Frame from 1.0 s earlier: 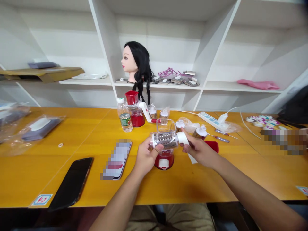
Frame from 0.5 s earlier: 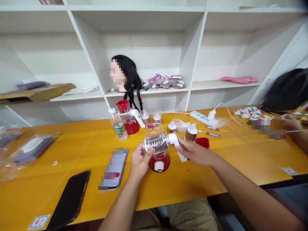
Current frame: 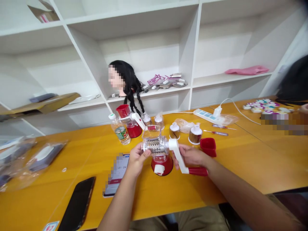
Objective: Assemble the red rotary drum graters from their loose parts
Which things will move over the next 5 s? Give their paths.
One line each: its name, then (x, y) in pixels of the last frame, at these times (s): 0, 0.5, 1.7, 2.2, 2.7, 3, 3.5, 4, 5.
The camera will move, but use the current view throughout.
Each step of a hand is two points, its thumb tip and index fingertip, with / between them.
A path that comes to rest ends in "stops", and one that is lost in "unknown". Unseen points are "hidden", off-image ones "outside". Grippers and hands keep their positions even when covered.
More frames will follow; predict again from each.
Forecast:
red rotary drum grater: (159, 153) (158, 153) (157, 155) (157, 157) (158, 158) (159, 158) (156, 158) (160, 156) (161, 156)
left hand: (149, 150)/(150, 145) (149, 151)/(150, 146) (151, 151)/(150, 151) (152, 158)/(151, 156) (156, 167)/(143, 151) (160, 171)/(157, 154) (161, 170)/(160, 157) (161, 171)/(159, 155) (162, 168)/(159, 155)
right hand: (179, 148)/(174, 154) (180, 152)/(175, 161) (202, 136)/(199, 136) (206, 151)/(205, 142) (191, 168)/(185, 160) (196, 181)/(190, 177) (186, 148)/(180, 145) (178, 123)/(176, 120) (206, 158)/(204, 142)

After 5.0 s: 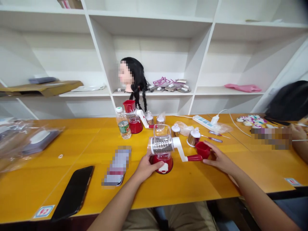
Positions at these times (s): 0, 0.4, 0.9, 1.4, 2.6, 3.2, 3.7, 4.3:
red rotary drum grater: (163, 152) (162, 152) (162, 153) (162, 153) (163, 154) (163, 156) (173, 130) (175, 108)
red plastic food pusher: (203, 150) (188, 124) (165, 123) (162, 122) (161, 136) (161, 136) (180, 108) (179, 94)
left hand: (163, 162)/(160, 152) (164, 163)/(160, 151) (164, 164)/(160, 150) (164, 165)/(160, 150) (165, 166)/(160, 150) (164, 166)/(160, 151) (160, 162)/(153, 146) (157, 155)/(157, 155)
right hand: (203, 159)/(202, 145) (187, 133)/(190, 118) (164, 134)/(167, 126) (154, 122)/(164, 126) (154, 139)/(152, 114) (156, 148)/(150, 125) (172, 115)/(171, 98) (174, 98)/(174, 89)

